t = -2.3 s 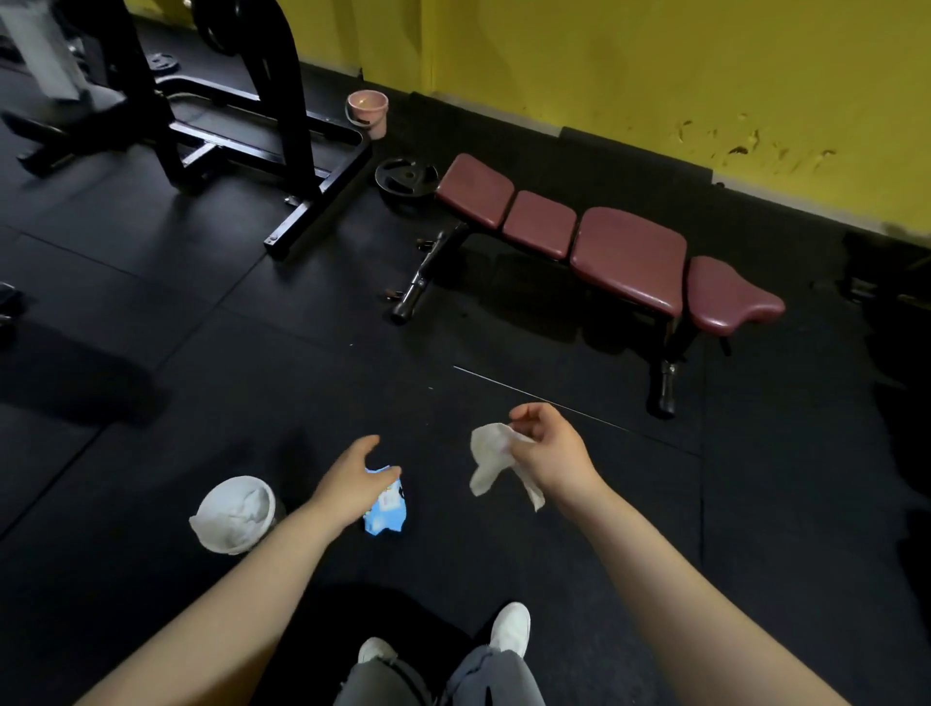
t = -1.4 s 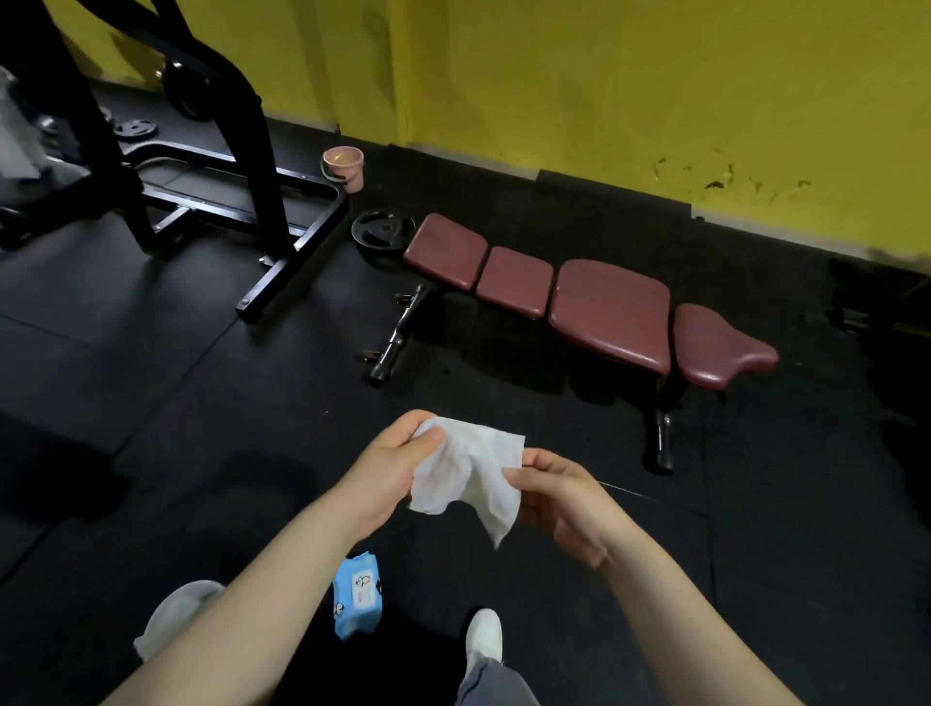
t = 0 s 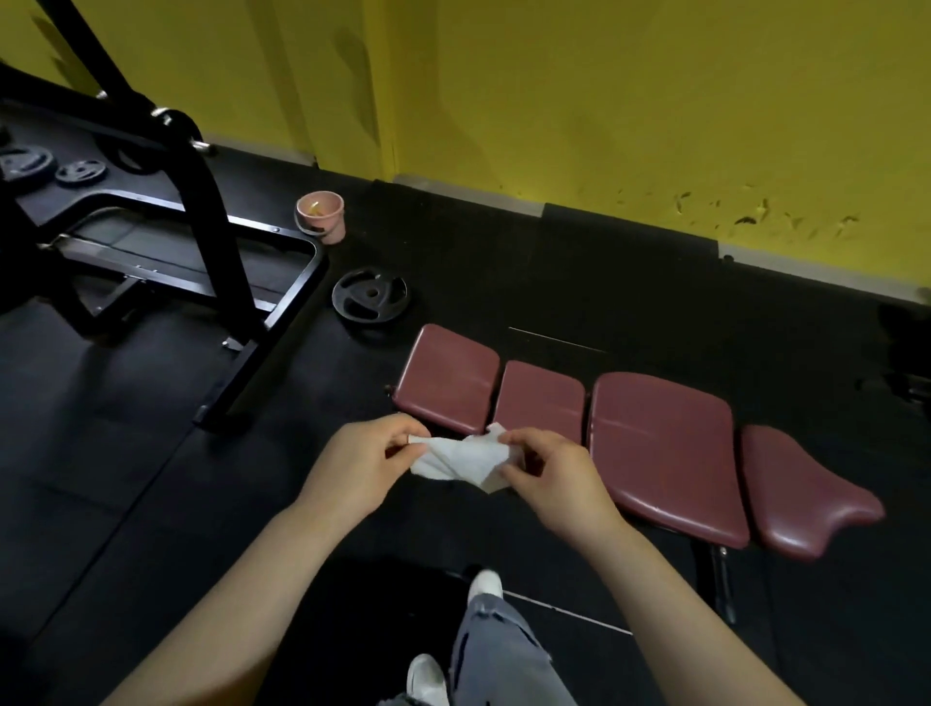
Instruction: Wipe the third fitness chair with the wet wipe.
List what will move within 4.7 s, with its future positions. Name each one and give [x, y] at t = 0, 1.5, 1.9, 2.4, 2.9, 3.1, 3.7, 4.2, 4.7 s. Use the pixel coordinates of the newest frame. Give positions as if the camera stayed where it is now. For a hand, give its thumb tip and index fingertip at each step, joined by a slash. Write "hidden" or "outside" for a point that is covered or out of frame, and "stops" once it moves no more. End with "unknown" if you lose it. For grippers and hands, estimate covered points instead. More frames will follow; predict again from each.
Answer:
white wet wipe: [465, 459] [505, 334] [435, 323] [437, 326] [464, 349] [420, 351] [467, 374] [462, 392] [446, 404]
left hand: [424, 447]/[432, 439] [409, 361]/[412, 351] [399, 363]/[406, 354] [393, 365]/[405, 356] [394, 368]/[404, 360] [395, 371]/[406, 361] [388, 387]/[400, 378] [383, 391]/[400, 381] [381, 394]/[399, 383]
right hand: [501, 465]/[495, 442] [510, 333]/[509, 337] [437, 334]/[430, 326] [439, 341]/[433, 328] [461, 365]/[460, 354] [434, 362]/[424, 357] [474, 392]/[467, 377] [469, 411]/[459, 394] [459, 420]/[450, 406]

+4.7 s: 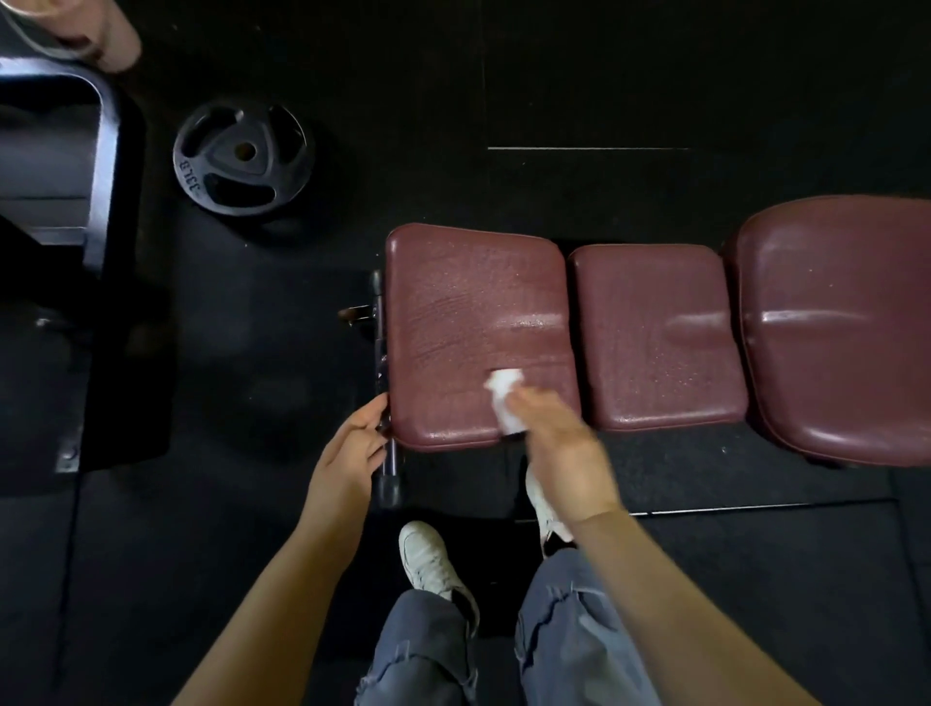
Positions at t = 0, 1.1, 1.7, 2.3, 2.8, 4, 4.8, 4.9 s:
white wet wipe: [505, 397] [410, 447] [420, 347] [472, 439] [495, 413] [539, 381] [595, 457] [614, 440]
left hand: [369, 433]/[397, 398] [376, 434]/[398, 399] [377, 439]/[396, 398] [384, 413]/[387, 374] [390, 402]/[394, 362] [421, 391]/[388, 353] [437, 402]/[392, 357] [447, 405]/[405, 344]
right hand: [548, 427]/[514, 397] [434, 455]/[405, 441] [450, 360]/[422, 345] [496, 433]/[466, 425] [523, 419]/[495, 413] [572, 395]/[551, 381] [623, 475]/[612, 464] [638, 449]/[631, 446]

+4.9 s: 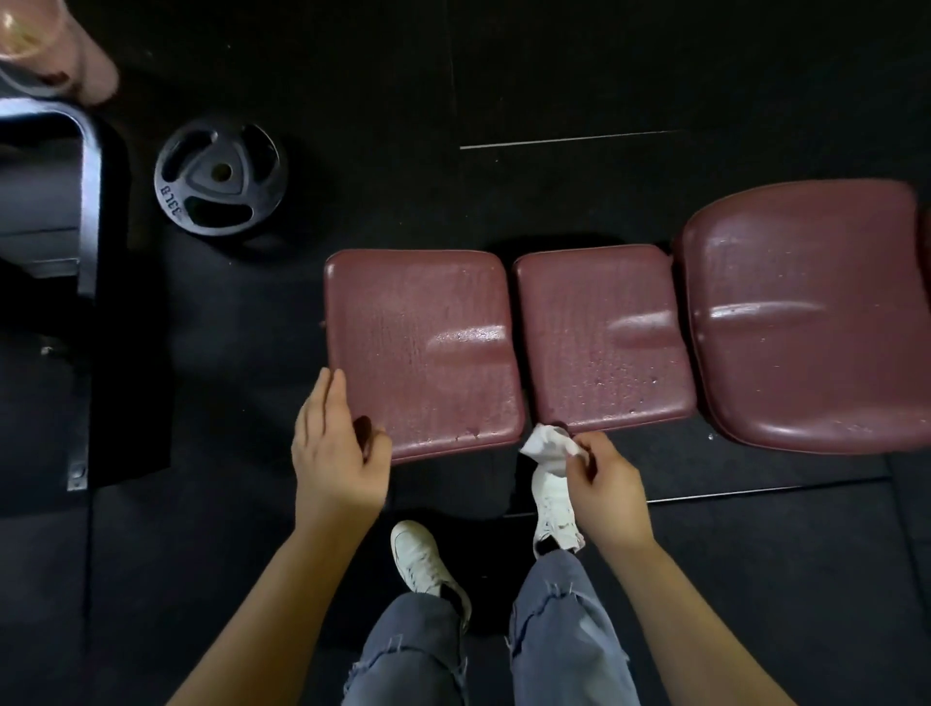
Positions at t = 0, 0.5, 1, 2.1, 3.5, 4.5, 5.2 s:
white wet wipe: [551, 447] [646, 292] [626, 239] [676, 309] [632, 393] [521, 330] [533, 255]
left hand: [377, 426]/[334, 371] [523, 394]/[506, 340] [546, 369]/[526, 333] [547, 402]/[533, 351] [521, 408]/[533, 356] [530, 388]/[529, 355] [516, 397]/[523, 356]
right hand: [574, 454]/[567, 452] [671, 287]/[669, 283] [647, 261]/[626, 239] [707, 339]/[682, 321] [670, 427]/[639, 398] [531, 325]/[526, 317] [560, 270]/[557, 256]

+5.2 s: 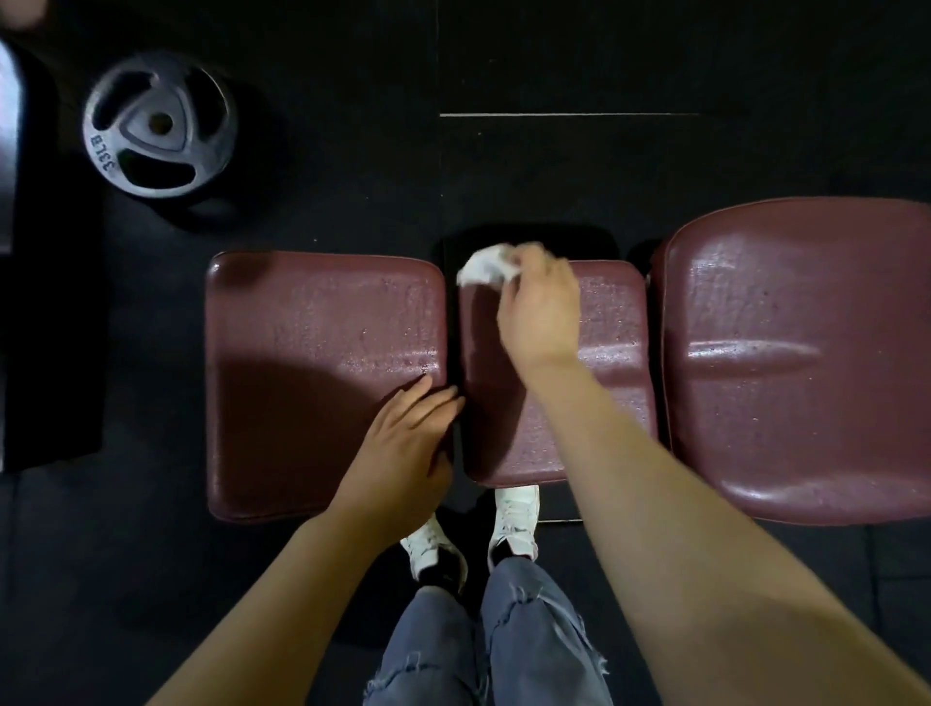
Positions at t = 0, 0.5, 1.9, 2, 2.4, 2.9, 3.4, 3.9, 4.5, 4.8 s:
white wet wipe: [487, 266] [521, 369] [588, 289] [615, 384] [613, 249] [644, 451] [726, 480] [923, 414] outside outside
left hand: [442, 448]/[461, 392] [459, 456]/[479, 389] [501, 448]/[510, 382] [525, 440]/[536, 368] [538, 443]/[548, 374] [543, 436]/[552, 364] [555, 450]/[563, 378] [715, 439]/[716, 373] outside [915, 372]/[917, 355]
right hand: [518, 287]/[517, 270] [545, 398]/[539, 379] [609, 308]/[608, 298] [633, 421]/[628, 398] [628, 266]/[634, 253] [656, 482]/[648, 465] [748, 489]/[744, 494] outside outside outside

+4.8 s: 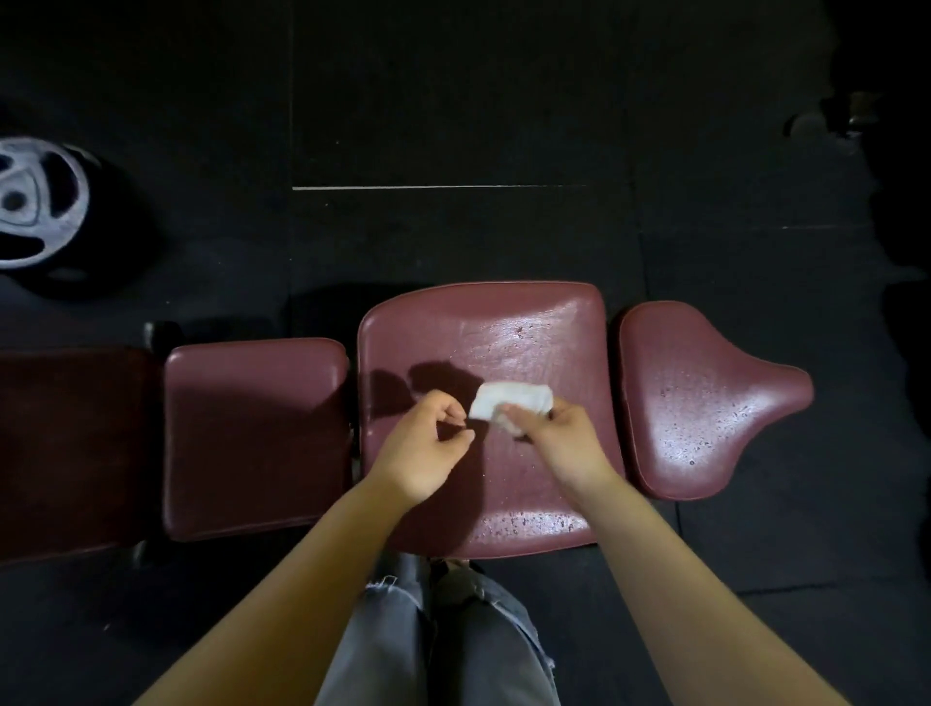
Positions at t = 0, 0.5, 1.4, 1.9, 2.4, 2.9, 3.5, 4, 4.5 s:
white wet wipe: [509, 403] [569, 285] [385, 313] [531, 322] [601, 372] [537, 366] [534, 390] [439, 420] [372, 466]
left hand: [469, 432]/[465, 419] [375, 404]/[369, 366] [367, 411]/[364, 362] [353, 420]/[365, 365] [363, 448]/[367, 397] [355, 485]/[363, 438] [342, 494]/[361, 452] [337, 518]/[361, 455] [342, 523]/[362, 460]
right hand: [502, 410]/[500, 403] [579, 300]/[573, 284] [413, 345]/[384, 319] [522, 354]/[525, 331] [608, 408]/[607, 376] [554, 398]/[534, 370] [544, 420]/[528, 392] [469, 457]/[436, 427] [405, 499]/[372, 474]

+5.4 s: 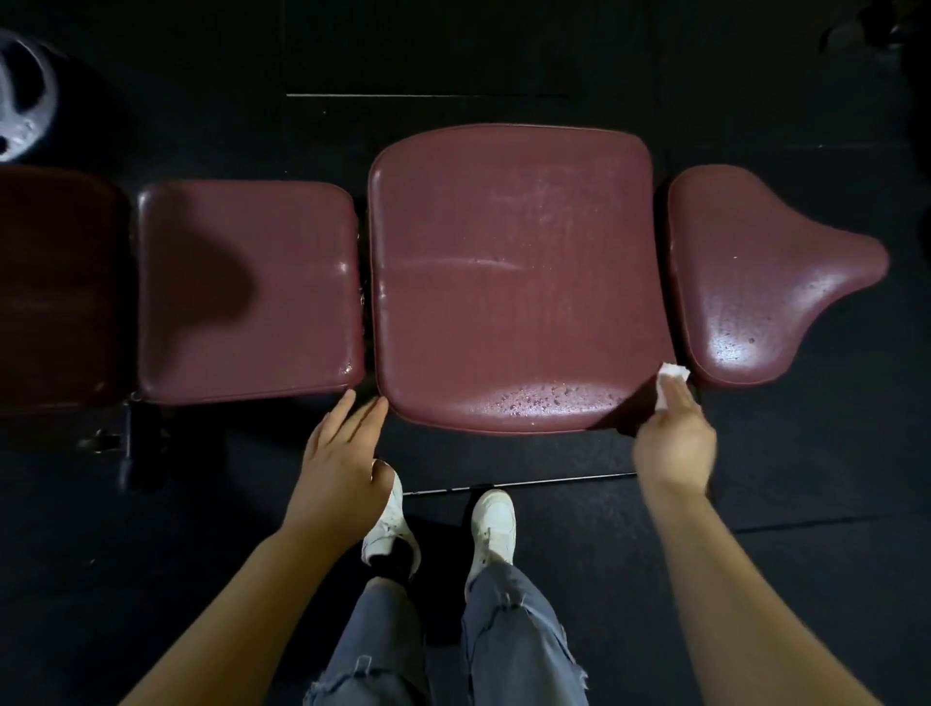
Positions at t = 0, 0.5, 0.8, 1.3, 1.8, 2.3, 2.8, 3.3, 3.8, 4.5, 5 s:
white wet wipe: [669, 380] [609, 369] [590, 445] [477, 387] [609, 389] [533, 417] [399, 424] [375, 225] [423, 423] [447, 330] [504, 402]
left hand: [376, 455]/[379, 388] [374, 464]/[376, 392] [377, 469]/[379, 394] [382, 470]/[387, 400] [389, 479]/[383, 402] [402, 466]/[387, 403] [352, 425]/[341, 373] [361, 384]/[362, 326] [350, 340]/[347, 284] [380, 345]/[375, 293] [398, 341]/[397, 284]
right hand: [678, 429]/[668, 390] [624, 424]/[596, 387] [585, 470]/[603, 432] [458, 435]/[436, 387] [659, 433]/[626, 389] [547, 461]/[513, 419] [408, 413]/[396, 410] [370, 224]/[376, 211] [426, 394]/[422, 402] [455, 317]/[446, 324] [529, 410]/[490, 395]

